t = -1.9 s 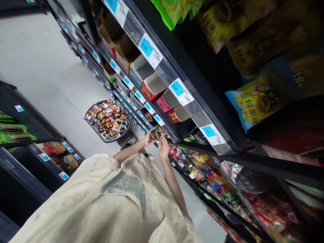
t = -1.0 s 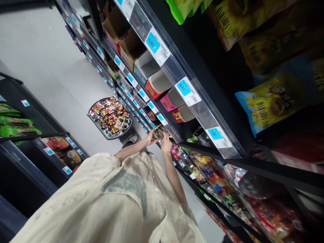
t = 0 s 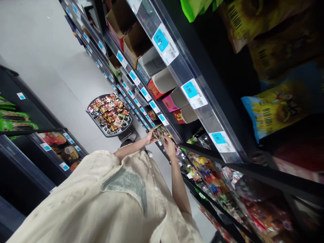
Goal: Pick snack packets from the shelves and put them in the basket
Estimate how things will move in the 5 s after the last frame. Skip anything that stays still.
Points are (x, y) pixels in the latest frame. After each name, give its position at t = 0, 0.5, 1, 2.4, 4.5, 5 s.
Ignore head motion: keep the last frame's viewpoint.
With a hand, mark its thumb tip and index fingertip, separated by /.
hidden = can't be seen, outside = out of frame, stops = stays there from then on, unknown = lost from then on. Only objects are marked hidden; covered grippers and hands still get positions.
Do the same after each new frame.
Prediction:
right hand: (164, 141)/(162, 135) (163, 134)/(161, 129) (163, 131)/(159, 128) (160, 133)/(158, 131) (133, 194)/(133, 194) (122, 168)/(126, 166)

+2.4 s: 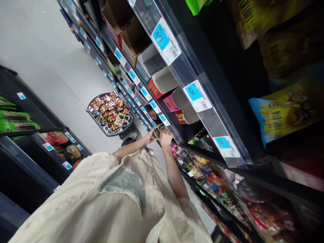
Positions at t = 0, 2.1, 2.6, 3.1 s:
right hand: (161, 133)/(159, 131) (134, 193)/(134, 192) (123, 168)/(127, 165) (103, 141)/(113, 137)

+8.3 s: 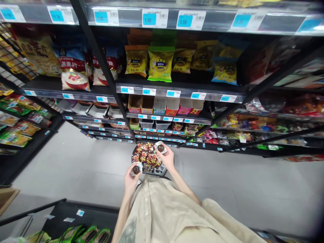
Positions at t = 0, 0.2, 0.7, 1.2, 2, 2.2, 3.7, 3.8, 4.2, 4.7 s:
small white packet with dark round snack: (161, 148) (161, 147) (161, 147) (173, 146) (158, 139) (151, 138) hidden hidden hidden hidden
small white packet with dark round snack: (136, 169) (137, 169) (137, 166) (145, 163) (130, 147) (127, 144) (114, 144) (115, 143) (131, 146) (140, 144)
left hand: (141, 171)/(137, 164) (142, 171)/(138, 163) (141, 169)/(136, 160) (150, 164)/(144, 157) (128, 147)/(133, 144) (126, 144)/(128, 141) (116, 144)/(114, 140) (118, 144)/(117, 141) (134, 148)/(134, 143) (140, 143)/(142, 143)
right hand: (157, 151)/(160, 144) (157, 149)/(160, 142) (156, 150)/(161, 142) (170, 149)/(172, 142) (160, 139)/(159, 143) (153, 139)/(151, 140) unknown

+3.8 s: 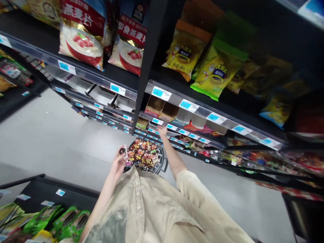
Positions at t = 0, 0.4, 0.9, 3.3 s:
small white packet with dark round snack: (123, 151) (139, 158) (151, 158) hidden
left hand: (126, 153)/(124, 147) (143, 162)/(143, 153) (152, 159)/(153, 157) (145, 168)/(143, 170)
right hand: (156, 127)/(156, 127) (145, 157)/(142, 157) (155, 161)/(154, 152) (157, 173)/(158, 174)

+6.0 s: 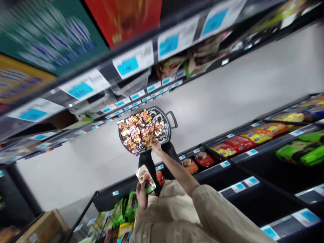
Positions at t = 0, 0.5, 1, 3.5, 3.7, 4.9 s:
green and white snack pouch: hidden hidden (272, 222) outside outside outside
dark red snack pouch: hidden hidden (258, 161) hidden hidden outside

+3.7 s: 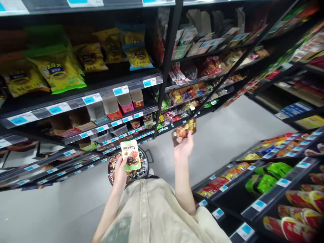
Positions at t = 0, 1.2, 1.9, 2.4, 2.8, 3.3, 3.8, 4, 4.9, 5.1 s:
green and white snack pouch: (131, 155) (131, 163) (116, 171) (105, 178) (102, 175) (110, 164) (131, 167) (130, 170) (115, 203) (114, 204)
dark red snack pouch: (184, 132) (156, 135) hidden hidden hidden hidden hidden hidden hidden hidden
left hand: (128, 157)/(127, 156) (127, 164)/(127, 163) unknown
right hand: (190, 132)/(187, 131) (158, 137)/(163, 138) unknown

